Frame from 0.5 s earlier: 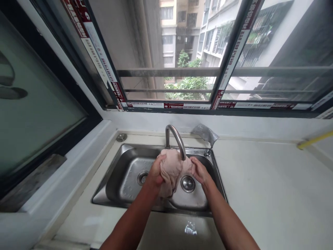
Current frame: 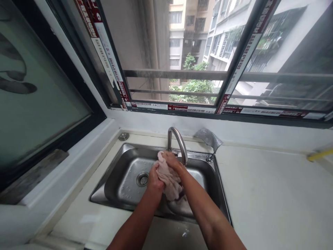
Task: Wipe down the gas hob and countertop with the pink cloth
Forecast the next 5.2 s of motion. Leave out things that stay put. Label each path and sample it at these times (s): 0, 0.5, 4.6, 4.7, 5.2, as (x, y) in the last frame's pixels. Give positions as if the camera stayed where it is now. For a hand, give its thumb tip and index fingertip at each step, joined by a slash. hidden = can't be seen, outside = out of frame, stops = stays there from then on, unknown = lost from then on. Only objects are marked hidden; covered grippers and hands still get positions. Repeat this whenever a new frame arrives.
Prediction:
pink cloth: (169, 178) (182, 181) (183, 177) stops
left hand: (161, 163)/(164, 161) (182, 163)/(180, 165) unknown
right hand: (161, 151)/(161, 154) (184, 169)/(185, 171) (185, 156)/(180, 160) (183, 158)/(178, 162) (193, 166)/(195, 174)

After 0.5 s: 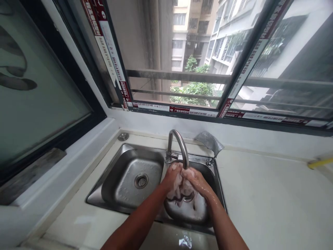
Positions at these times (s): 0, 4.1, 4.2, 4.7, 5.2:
right hand: (185, 172)/(186, 175) (186, 160)/(181, 163) (184, 162)/(179, 166) (193, 170)/(195, 178) (183, 177)/(180, 175)

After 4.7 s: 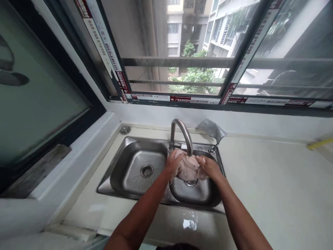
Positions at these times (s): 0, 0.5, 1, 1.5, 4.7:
pink cloth: (188, 167) (184, 173) (188, 167) (185, 167) (176, 169)
left hand: (184, 154)/(182, 155) (190, 164)/(186, 158) (186, 155)/(180, 156) (188, 148)/(188, 149) unknown
right hand: (196, 157)/(199, 165) (188, 164)/(184, 162) (196, 159)/(196, 161) (183, 164)/(186, 153) (166, 151)/(172, 155)

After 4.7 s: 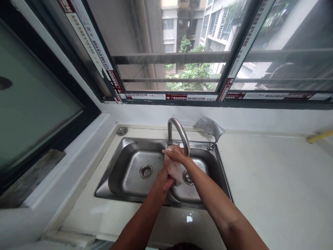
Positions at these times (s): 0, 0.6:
pink cloth: (174, 169) (192, 174)
right hand: (164, 151)/(170, 155) (198, 164)/(195, 167)

